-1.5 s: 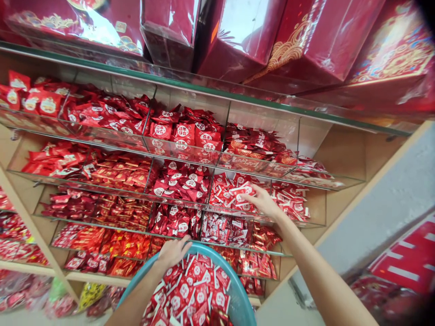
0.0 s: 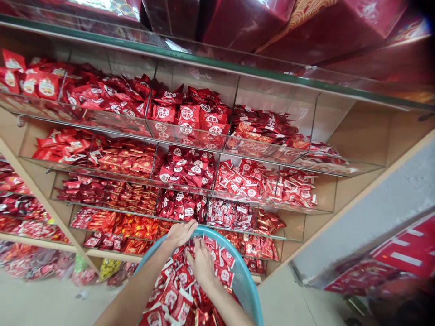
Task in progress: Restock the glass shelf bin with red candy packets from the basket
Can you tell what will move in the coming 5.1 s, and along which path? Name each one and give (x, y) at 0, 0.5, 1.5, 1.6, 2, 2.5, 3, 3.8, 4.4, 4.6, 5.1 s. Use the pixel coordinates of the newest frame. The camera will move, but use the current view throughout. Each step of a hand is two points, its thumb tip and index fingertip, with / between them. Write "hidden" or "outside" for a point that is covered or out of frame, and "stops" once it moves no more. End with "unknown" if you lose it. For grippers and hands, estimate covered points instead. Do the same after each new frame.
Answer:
turquoise plastic basket of candy: (196, 288) (196, 284) (195, 273) (194, 273) (193, 269) (193, 265) (194, 265) (196, 285) stops
red and white candy packets: hidden hidden hidden hidden hidden hidden (226, 173) (226, 232) (196, 240) hidden hidden
right hand: (190, 251)/(192, 241) (191, 252)/(195, 245) (229, 191)/(231, 182) (229, 191)/(231, 182) (234, 180)/(234, 172) unknown

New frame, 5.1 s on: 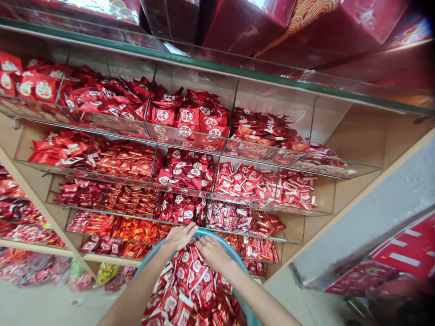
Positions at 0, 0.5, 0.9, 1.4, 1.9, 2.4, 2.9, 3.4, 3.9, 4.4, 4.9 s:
turquoise plastic basket of candy: (194, 290) (193, 285) (194, 280) (193, 273) (193, 272) (194, 273) (193, 272) (192, 271) (193, 276) (195, 282) (195, 287)
right hand: (203, 255)/(197, 248) (203, 260)/(198, 244) (240, 191)/(236, 182) (249, 191)/(243, 173) (247, 190)/(240, 175) (247, 178)/(247, 166) (231, 187)/(237, 178) (231, 186)/(234, 178) (228, 182)/(236, 180) (219, 187)/(227, 179) (221, 189)/(228, 177)

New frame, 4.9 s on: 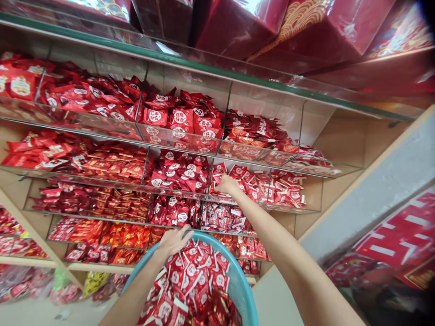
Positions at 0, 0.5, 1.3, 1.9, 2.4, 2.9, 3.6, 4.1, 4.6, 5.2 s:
turquoise plastic basket of candy: (190, 292) (190, 291) (190, 291) (190, 299) (190, 301) (190, 301) (190, 301) stops
red and white candy packets: (217, 183) (220, 182) (218, 184) (234, 203) (219, 263) (224, 259) (217, 268) (218, 263) (213, 263) (213, 263)
right hand: (215, 190)/(222, 178) (218, 191)/(224, 183) (217, 195)/(220, 181) (228, 214)/(228, 196) (223, 290)/(209, 264) (226, 271)/(217, 246) (218, 295)/(210, 269) (217, 277)/(216, 259) (219, 265)/(217, 251) (205, 250)/(211, 237)

